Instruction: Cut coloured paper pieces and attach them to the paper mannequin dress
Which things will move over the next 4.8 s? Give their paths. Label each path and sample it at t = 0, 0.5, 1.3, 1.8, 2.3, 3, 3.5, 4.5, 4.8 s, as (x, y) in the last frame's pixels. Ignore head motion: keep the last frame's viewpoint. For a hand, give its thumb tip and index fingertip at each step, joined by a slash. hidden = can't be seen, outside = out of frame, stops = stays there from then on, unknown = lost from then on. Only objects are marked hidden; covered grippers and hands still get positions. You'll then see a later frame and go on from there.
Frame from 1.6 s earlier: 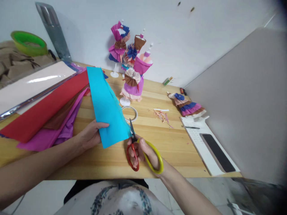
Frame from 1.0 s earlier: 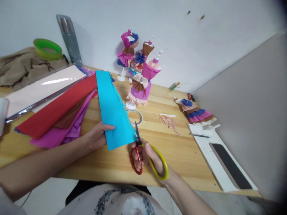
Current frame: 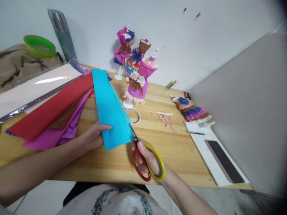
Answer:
scissors with red and yellow handles: (139, 148) (139, 147) (137, 141) (137, 141) (137, 140) (135, 134) (134, 133) (133, 127) (132, 127)
right hand: (138, 140)/(133, 150) (141, 138)/(130, 148) (139, 130)/(133, 151) (137, 130)/(134, 149) (138, 128)/(132, 148) (136, 123)/(130, 142) (134, 123)/(132, 141) (133, 116)/(126, 135) (133, 117)/(127, 136)

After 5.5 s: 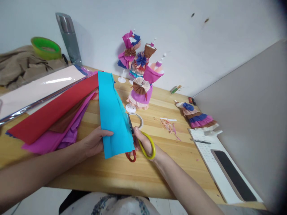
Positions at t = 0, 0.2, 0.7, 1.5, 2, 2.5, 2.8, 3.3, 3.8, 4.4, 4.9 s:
scissors with red and yellow handles: (135, 135) (135, 135) (135, 134) (133, 129) (137, 131) (140, 133) (143, 135) (148, 140) (151, 140) stops
large turquoise crepe paper sheet: (112, 115) (112, 115) (112, 115) (112, 115) (112, 115) (111, 114) (108, 110) (102, 105) (102, 107) (101, 107) (98, 108)
narrow turquoise paper strip: hidden hidden hidden hidden hidden hidden (121, 123) (118, 127) (118, 127) (122, 141) (125, 148)
left hand: (117, 132)/(121, 120) (117, 132)/(122, 122) (116, 132)/(121, 120) (117, 133)/(121, 122) (116, 133)/(120, 122) (114, 131)/(120, 122) (109, 123)/(111, 120) (100, 113)/(104, 112) (100, 113)/(104, 113) (99, 113)/(103, 113) (96, 116)/(102, 114)
right hand: (135, 124)/(129, 146) (135, 124)/(129, 145) (134, 122)/(130, 140) (131, 116)/(127, 136) unknown

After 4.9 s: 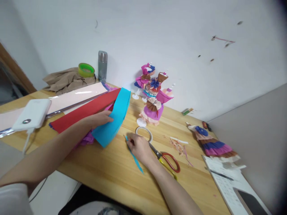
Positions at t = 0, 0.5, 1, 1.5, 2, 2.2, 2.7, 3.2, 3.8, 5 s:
large turquoise crepe paper sheet: (116, 116) (105, 100) (101, 96) (103, 107) (99, 103) (97, 105) (88, 113) stops
narrow turquoise paper strip: (135, 157) (136, 161) (135, 160) (135, 161) (135, 161) (135, 160) (139, 137) (142, 150) (147, 150) (141, 135)
left hand: (115, 122)/(119, 122) (98, 103)/(97, 104) (92, 97)/(94, 95) (94, 117)/(100, 112) (88, 111)/(91, 106) (85, 114)/(89, 111) (141, 135)/(141, 133) (152, 143)/(145, 145) (144, 151)/(141, 150) (143, 132)/(141, 133)
right hand: (130, 142)/(129, 145) (129, 143)/(128, 145) (129, 143)/(127, 144) (129, 142)/(127, 144) (128, 143)/(126, 144) (128, 143)/(127, 145) (144, 127)/(146, 131) (151, 133)/(150, 136) (152, 145)/(154, 147) (171, 160)/(173, 159)

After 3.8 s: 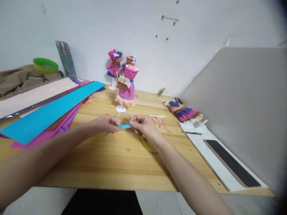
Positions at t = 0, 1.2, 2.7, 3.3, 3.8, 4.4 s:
scissors with red and yellow handles: (145, 140) (143, 135) (136, 122) (140, 121) (138, 122) (140, 130)
narrow turquoise paper strip: (122, 127) (116, 115) (117, 120) (129, 128) (122, 129) (120, 124)
left hand: (121, 131)/(119, 132) (118, 114)/(116, 115) (117, 123)/(123, 121) (127, 133)/(129, 135) (125, 129)/(123, 134) (122, 126)/(120, 130)
right hand: (127, 122)/(131, 125) (150, 133)/(152, 132) (132, 123)/(132, 121) (127, 125)/(134, 119) (129, 124)/(132, 119) (130, 134)/(135, 135)

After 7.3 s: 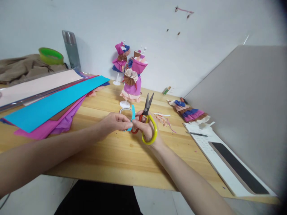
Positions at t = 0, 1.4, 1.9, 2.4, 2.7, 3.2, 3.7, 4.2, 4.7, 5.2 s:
scissors with red and yellow handles: (145, 117) (138, 121) (147, 117) (152, 114) (157, 113) (152, 115) (153, 113) (142, 118) (146, 114) (150, 112)
narrow turquoise paper strip: (133, 118) (125, 108) (129, 126) (128, 124) (135, 116) (133, 120) (126, 121) (126, 128) (125, 120) (132, 111)
left hand: (133, 125)/(130, 128) (127, 112)/(124, 115) (128, 130)/(124, 130) (124, 130)/(123, 129) (128, 112)/(127, 114) (132, 123)/(131, 122) (127, 123)/(124, 124) (124, 130)/(121, 130) (122, 111)/(119, 113) (133, 107)/(134, 111)
right hand: (131, 120)/(138, 115) (125, 122)/(129, 123) (133, 119)/(138, 114) (137, 117)/(145, 110) (142, 114)/(149, 108) (137, 117)/(144, 111) (138, 116)/(144, 109) (131, 127)/(135, 119) (133, 121)/(137, 115) (136, 114)/(140, 111)

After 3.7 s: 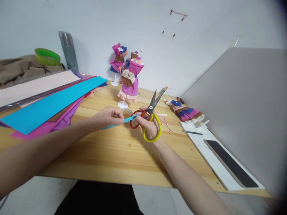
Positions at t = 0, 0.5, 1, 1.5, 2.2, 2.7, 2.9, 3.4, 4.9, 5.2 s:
scissors with red and yellow handles: (150, 113) (139, 118) (143, 114) (147, 112) (135, 117) (142, 114) (141, 114) (140, 115) (141, 112) (141, 113)
narrow turquoise paper strip: (124, 121) (124, 128) (123, 121) (129, 112) (114, 99) (123, 108) (122, 107) (121, 109) (130, 118) (130, 113)
left hand: (125, 123)/(122, 124) (122, 131)/(119, 131) (120, 111)/(117, 114) (131, 107)/(132, 112) (120, 95)/(118, 101) (124, 102)/(124, 106) (127, 108)/(125, 102) (125, 107)/(123, 104) (132, 129)/(130, 108) (131, 120)/(134, 113)
right hand: (136, 116)/(141, 109) (129, 127)/(132, 119) (131, 121)/(135, 116) (133, 114)/(138, 111) (132, 117)/(127, 117) (129, 116)/(133, 113) (129, 116)/(134, 113) (128, 117)/(132, 114) (129, 115)/(133, 112) (128, 118)/(133, 113)

